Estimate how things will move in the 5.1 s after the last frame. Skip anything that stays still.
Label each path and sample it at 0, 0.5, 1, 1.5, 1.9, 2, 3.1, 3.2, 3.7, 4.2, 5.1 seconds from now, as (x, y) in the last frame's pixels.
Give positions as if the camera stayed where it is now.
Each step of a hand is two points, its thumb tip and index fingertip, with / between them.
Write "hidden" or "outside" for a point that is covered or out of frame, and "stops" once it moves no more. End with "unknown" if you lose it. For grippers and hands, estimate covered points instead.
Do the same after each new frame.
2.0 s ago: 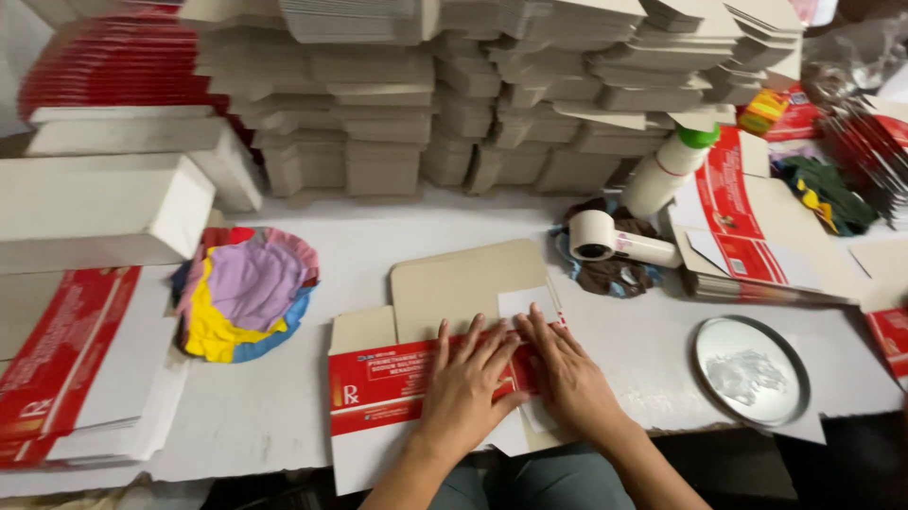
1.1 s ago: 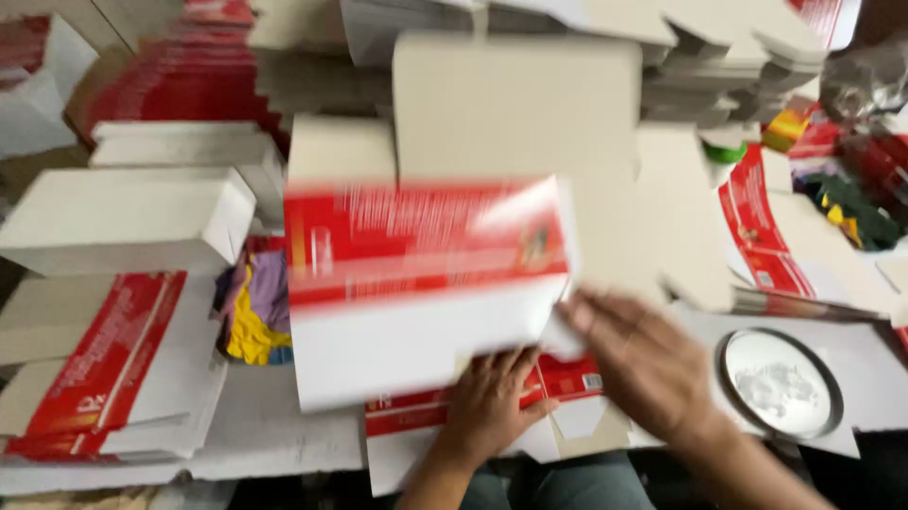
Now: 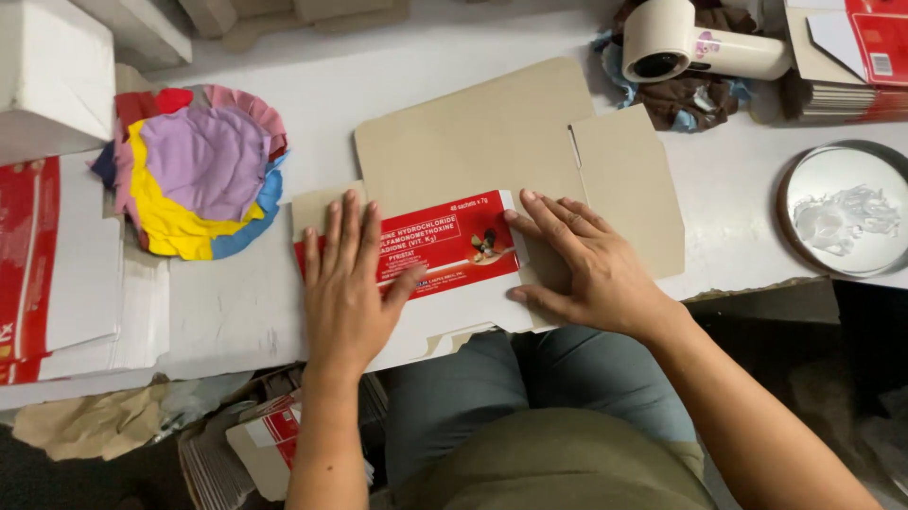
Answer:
red and white flat medicine carton: (482, 227) (483, 227) (470, 229) (454, 215) (447, 216) (449, 216) (470, 223) (467, 222) (474, 224) (474, 225) (449, 224)
left hand: (410, 258)/(353, 196) (429, 284)/(375, 209) (442, 264)/(414, 187) (471, 208)/(455, 195) (473, 207)/(452, 193) (477, 205)/(455, 194) (490, 207)/(471, 194) (490, 206)/(470, 194) (490, 208)/(470, 197) (490, 208)/(469, 198) (481, 208)/(470, 201)
right hand: (514, 295)/(520, 195) (515, 309)/(527, 194) (507, 312)/(518, 198) (727, 236)/(818, 176) (768, 264)/(810, 229) (774, 262)/(825, 226) (528, 229)/(501, 192) (530, 231)/(502, 195) (562, 308)/(521, 270) (561, 311)/(522, 273) (542, 236)/(525, 183)

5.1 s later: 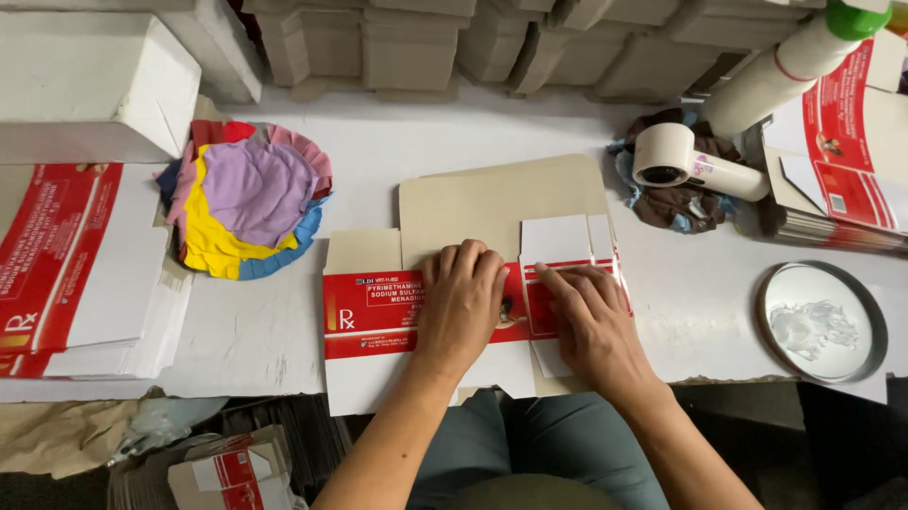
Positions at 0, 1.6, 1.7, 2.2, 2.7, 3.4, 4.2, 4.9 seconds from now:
red and white flat medicine carton: (480, 283) (336, 297) stops
red and white flat medicine carton: hidden hidden hidden (482, 271) (502, 280) (512, 283) (521, 274) (515, 282)
left hand: (508, 273)/(498, 266) (555, 329)/(524, 254) (551, 332)/(522, 257) (502, 290)/(478, 235) (339, 228)/(346, 201) (457, 292)/(429, 229) (522, 259)/(508, 255) (538, 275)/(511, 248)

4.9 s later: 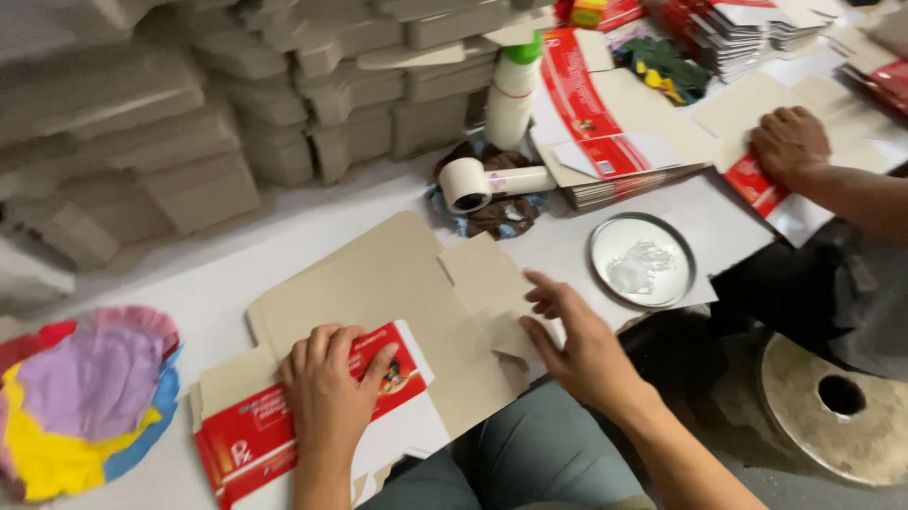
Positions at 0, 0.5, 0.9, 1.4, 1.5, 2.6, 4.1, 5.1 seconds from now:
right hand: (530, 322)/(536, 267) (446, 336)/(425, 300) (432, 336)/(412, 300) (422, 355)/(389, 313) (416, 361)/(382, 322) (441, 429)/(414, 387) (611, 318)/(620, 296) (418, 348)/(381, 326)

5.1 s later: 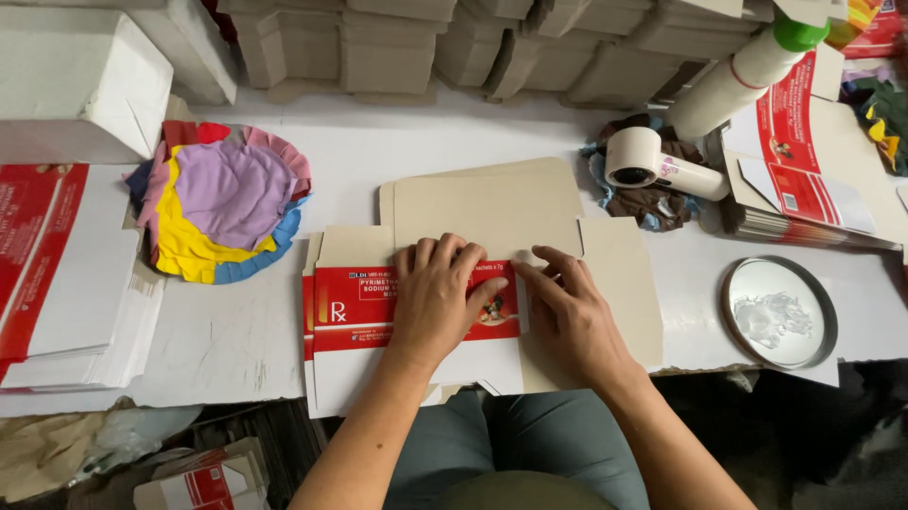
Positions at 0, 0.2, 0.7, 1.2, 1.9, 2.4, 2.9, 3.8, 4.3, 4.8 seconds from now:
red and white flat medicine carton: (485, 286) (481, 287) (488, 291) (485, 284) (478, 281) (477, 273) (481, 271) (486, 270) (520, 261) (536, 270)
left hand: (508, 284)/(479, 260) (507, 282)/(477, 259) (507, 282)/(477, 259) (499, 277)/(477, 256) (497, 272)/(479, 262) (518, 289)/(478, 265) (519, 292)/(481, 266) (518, 285)/(483, 270) (451, 274)/(427, 220) (295, 216)/(271, 173)
right hand: (539, 298)/(518, 262) (548, 328)/(523, 292) (556, 362)/(530, 332) (657, 323)/(683, 273) (524, 311)/(527, 253) (494, 367)/(533, 248) (495, 370)/(534, 247) (496, 374)/(537, 248) (541, 302)/(552, 244) (541, 305)/(552, 245)

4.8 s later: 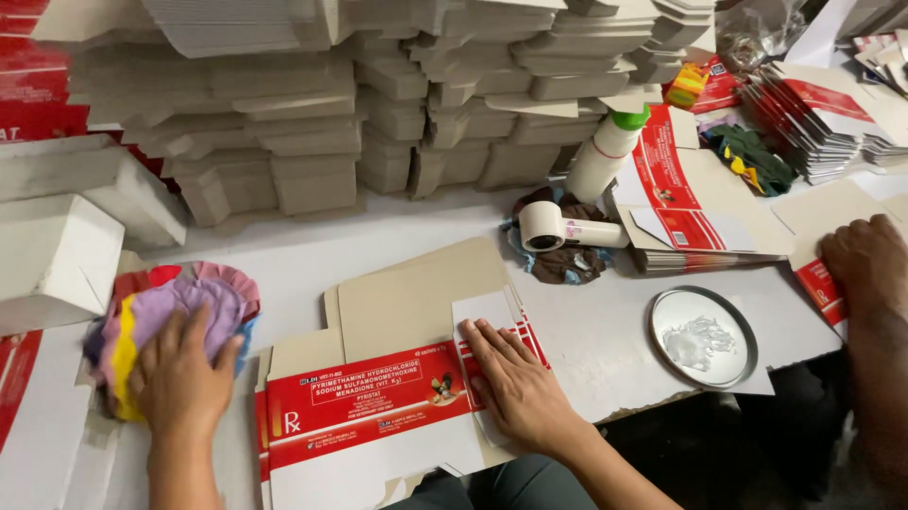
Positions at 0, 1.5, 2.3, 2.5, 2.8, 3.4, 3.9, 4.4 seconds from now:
red and white flat medicine carton: (409, 371) (410, 374) (410, 380) (410, 380) (285, 414) stops
red and white flat medicine carton: hidden hidden hidden hidden hidden (387, 112) (468, 356) (440, 371)
purple, yellow and blue round cloth: (177, 333) (408, 474) (185, 355) stops
left hand: (235, 339)/(206, 304) (457, 482)/(462, 428) (476, 394)/(454, 340) (478, 398)/(454, 338) (480, 399)/(455, 335) (474, 399)/(446, 340) (432, 364)/(422, 322) (288, 349)/(282, 314)
right hand: (477, 379)/(473, 321) (475, 379)/(473, 322) (477, 380)/(479, 320) (478, 378)/(477, 318) (486, 255)/(494, 171) (536, 196)/(515, 176) (527, 419)/(536, 340) (482, 416)/(480, 352)

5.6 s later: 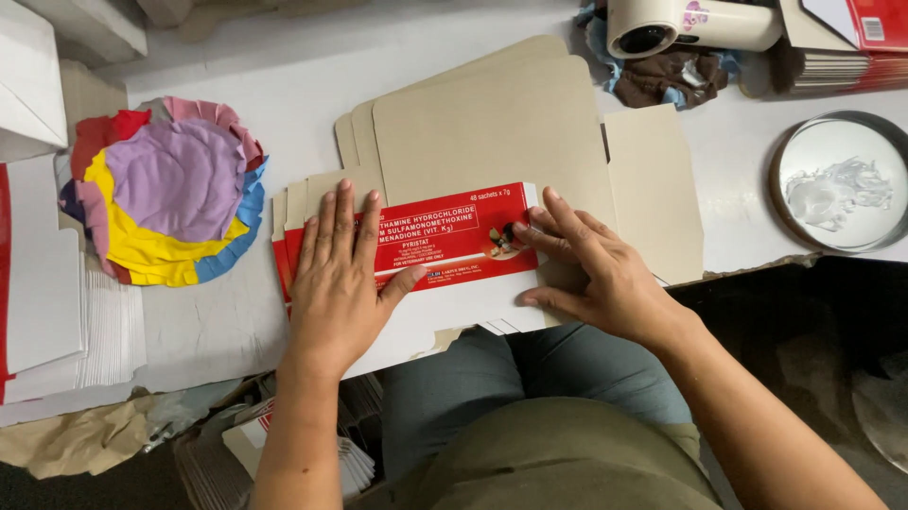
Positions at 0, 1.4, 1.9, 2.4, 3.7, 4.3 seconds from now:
left hand: (425, 273)/(370, 192) (519, 183)/(497, 162) (514, 183)/(501, 172) (517, 185)/(504, 178) (511, 186)/(500, 177) (523, 185)/(509, 176)
right hand: (525, 307)/(547, 193) (780, 234)/(823, 196) (587, 250)/(588, 187) (538, 235)/(538, 175) (783, 245)/(823, 202) (727, 233)/(752, 207)

